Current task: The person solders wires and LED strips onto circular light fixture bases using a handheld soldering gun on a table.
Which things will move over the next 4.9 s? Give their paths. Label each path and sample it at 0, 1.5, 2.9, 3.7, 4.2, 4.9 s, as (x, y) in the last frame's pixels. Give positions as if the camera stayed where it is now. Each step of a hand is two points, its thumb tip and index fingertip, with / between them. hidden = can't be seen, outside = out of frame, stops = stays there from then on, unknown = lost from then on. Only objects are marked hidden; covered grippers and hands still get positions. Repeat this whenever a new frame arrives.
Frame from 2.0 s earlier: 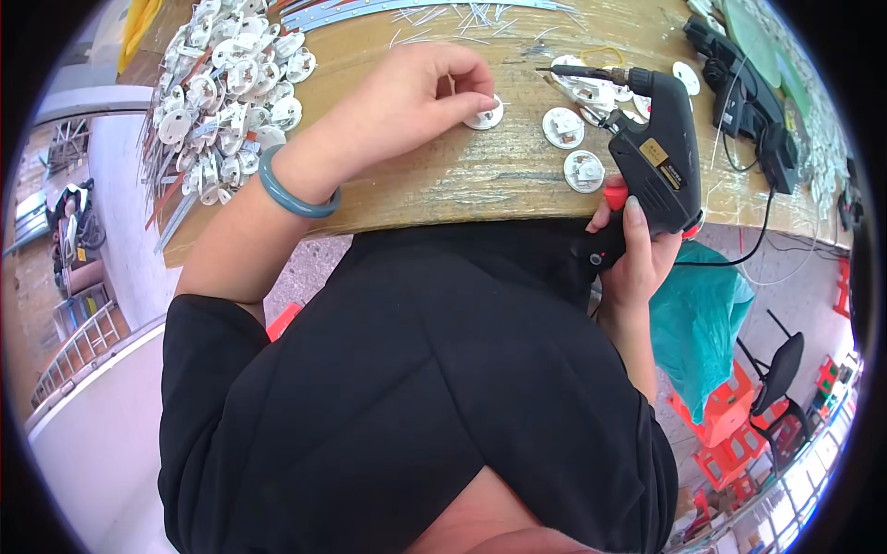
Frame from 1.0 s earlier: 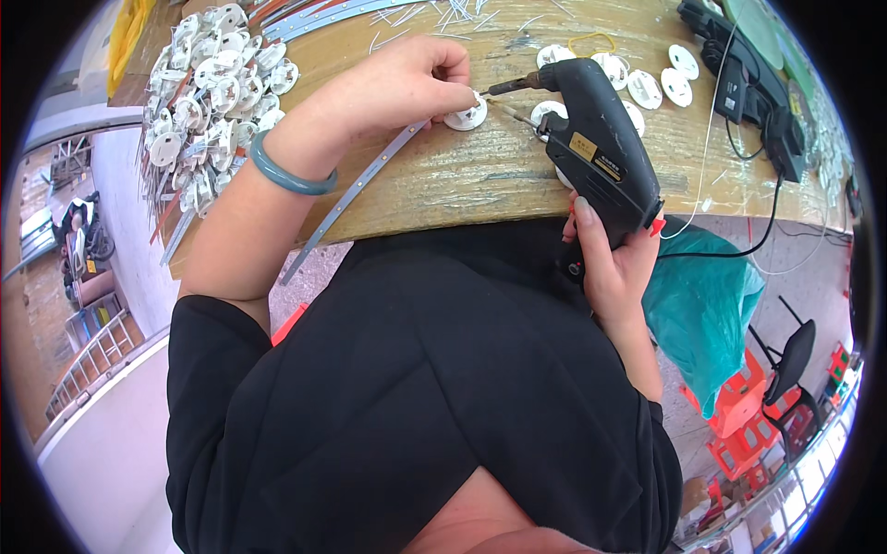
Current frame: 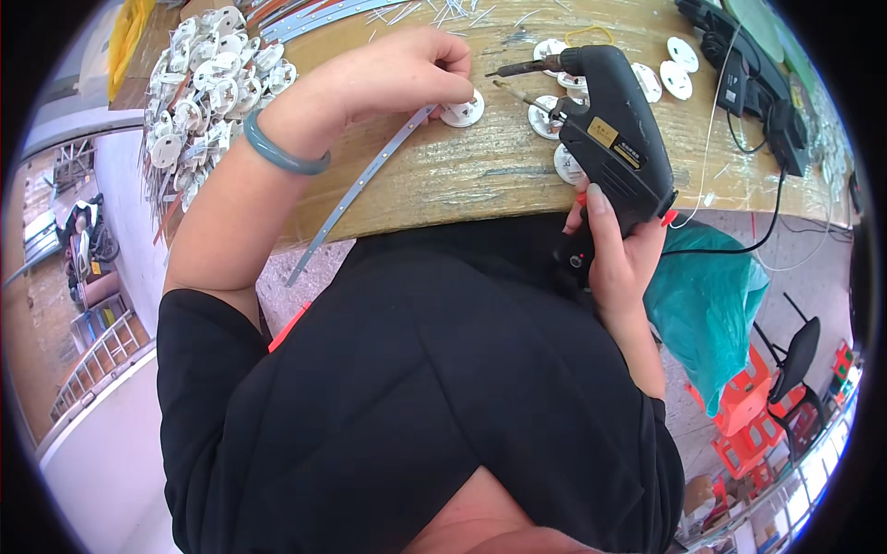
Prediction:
black soldering gun: (618, 141) (734, 129) (748, 146) (749, 143) (747, 140) (655, 111)
round white fixture base: hidden (589, 77) (571, 68) (473, 115) (472, 113) (471, 124)
white LED strip: hidden hidden (430, 7) (371, 91) (373, 97) (486, 193)
left hand: (460, 96)/(445, 94) (168, 65)/(162, 47) (544, 59)/(568, 32) (459, 130)/(482, 95) (465, 128)/(456, 95) (512, 198)/(526, 176)
right hand: (584, 194)/(596, 171) (723, 173)/(704, 147) (729, 179)/(716, 145) (730, 185)/(711, 144) (726, 180)/(712, 143) (553, 194)/(588, 128)

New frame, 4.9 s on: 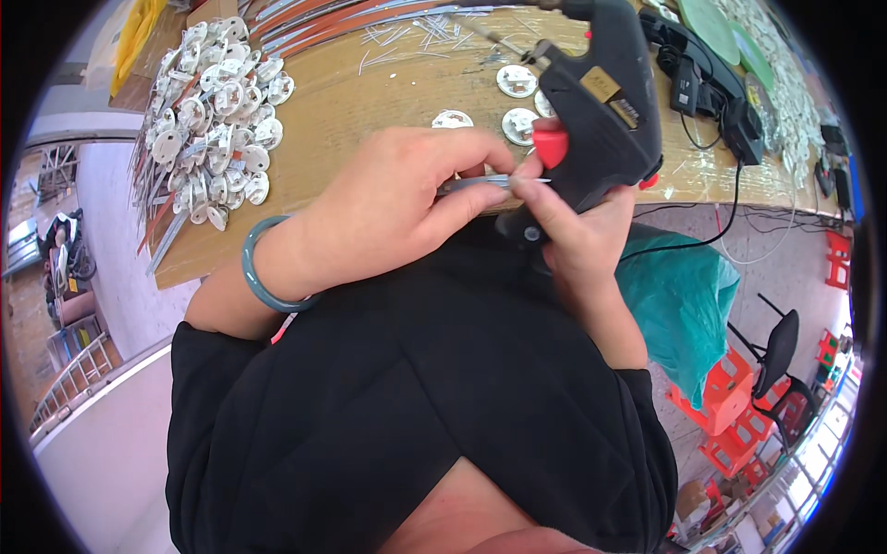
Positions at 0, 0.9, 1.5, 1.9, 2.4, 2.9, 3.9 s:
black soldering gun: (604, 108) (606, 162) (582, 185) (579, 187) (572, 193) (583, 191) (599, 183)
white LED strip: (464, 184) (431, 142) (434, 149) (434, 149) (435, 149) (435, 148) (360, 222)
left hand: (486, 187)/(498, 169) (448, 138)/(444, 131) (449, 148)/(446, 139) (450, 148)/(447, 139) unknown
right hand: (521, 183)/(549, 128) (576, 204)/(584, 172) (565, 232)/(586, 199) (562, 233)/(583, 201) (557, 238)/(581, 207) (565, 234)/(584, 204) (573, 224)/(598, 192)

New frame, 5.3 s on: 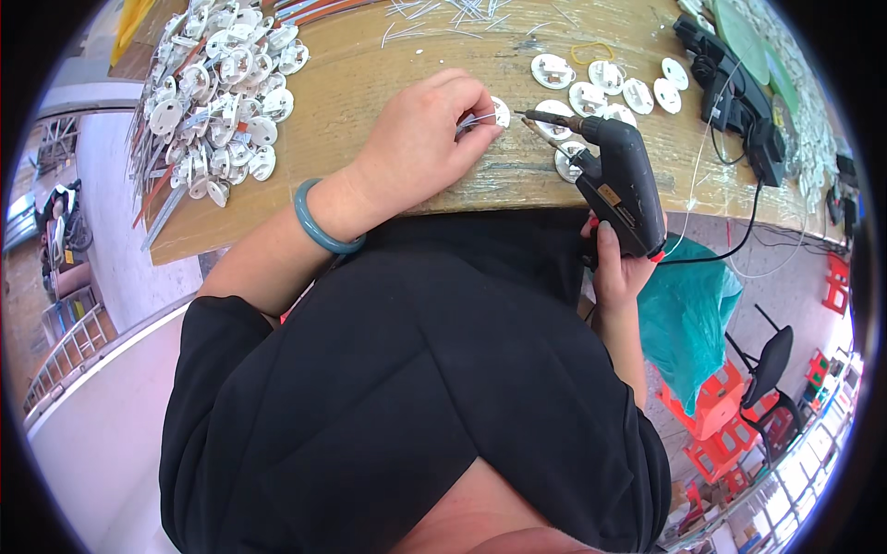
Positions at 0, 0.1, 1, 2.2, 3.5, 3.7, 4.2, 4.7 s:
black soldering gun: (622, 188) (622, 189) (640, 189) (647, 181) (641, 186) (622, 191) (609, 188) (606, 188)
white LED strip: (464, 125) (453, 130) (353, 186) (377, 180) (329, 119) (337, 124) stops
right hand: (596, 224)/(623, 196) (596, 224)/(623, 196) (610, 223)/(627, 191) (619, 218)/(630, 184) (613, 224)/(624, 191) (597, 231)/(617, 202) (583, 229)/(606, 203) (581, 227)/(607, 200)

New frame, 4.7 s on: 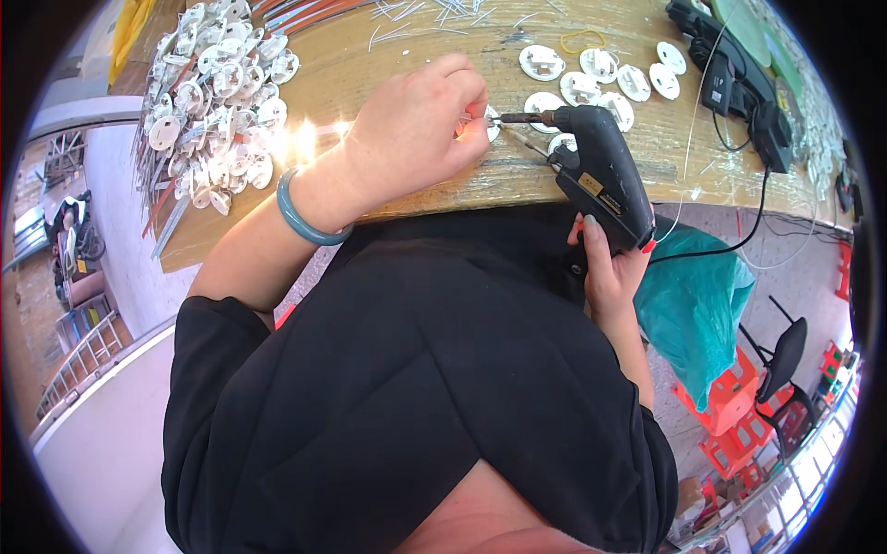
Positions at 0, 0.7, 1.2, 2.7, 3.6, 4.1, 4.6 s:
black soldering gun: (604, 180) (613, 186) (603, 182) (690, 141) (718, 112) (721, 116) (729, 119)
round white fixture base: (481, 123) (482, 122) (481, 122) (480, 121) (143, 18) hidden hidden
white LED strip: (333, 129) (334, 128) (333, 128) (333, 124) (128, 132) hidden hidden
left hand: (473, 121)/(464, 111) (475, 120)/(465, 112) (475, 120)/(463, 111) (481, 125)/(474, 101) (154, 31)/(143, 10) (143, 68)/(141, 43) (157, 88)/(163, 64)
right hand: (580, 221)/(606, 193) (583, 226)/(611, 196) (580, 221)/(606, 196) (668, 179)/(669, 147) (706, 151)/(691, 123) (710, 155)/(693, 125) (718, 156)/(695, 125)

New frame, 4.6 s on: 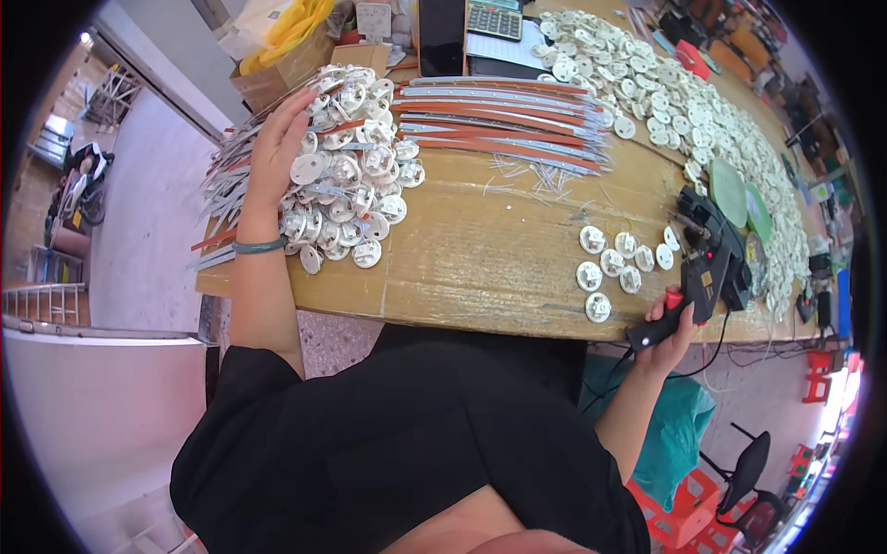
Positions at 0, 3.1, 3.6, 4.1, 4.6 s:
round white fixture base: (592, 240) (592, 240) (587, 242) (531, 269) (531, 269)
left hand: (305, 118)/(314, 98) (61, 315)/(51, 230) (580, 250)/(598, 240) (562, 163)/(561, 152) (568, 157)/(565, 151)

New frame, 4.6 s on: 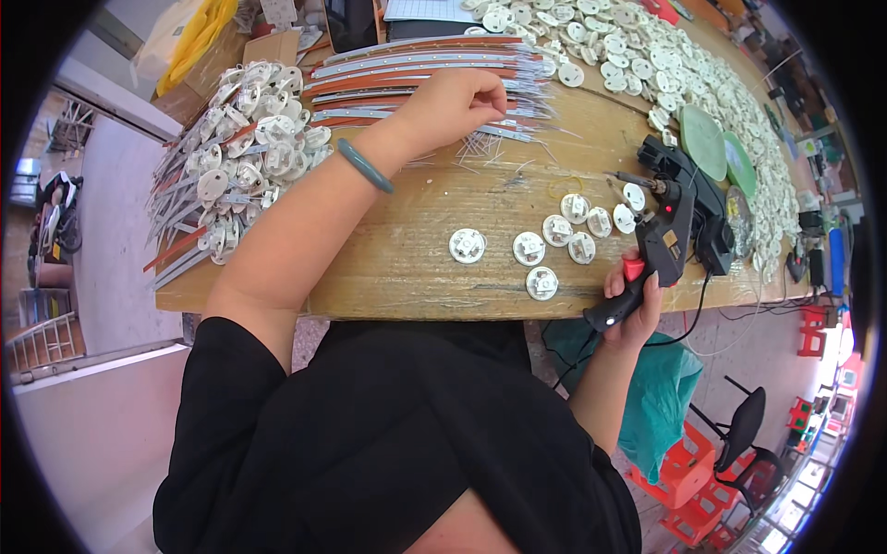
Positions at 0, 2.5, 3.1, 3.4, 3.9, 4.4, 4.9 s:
black soldering gun: (663, 242) (560, 223) (566, 298) (561, 299) (554, 301) stops
white LED strip: (395, 116) (447, 257) (444, 245) stops
left hand: (497, 116)/(493, 110) (463, 262)/(462, 261) (461, 251)/(454, 242) stops
right hand: (654, 277)/(645, 246) (501, 272)/(523, 243) (550, 337)/(569, 306) (546, 336)/(563, 309) (540, 335)/(558, 312) stops

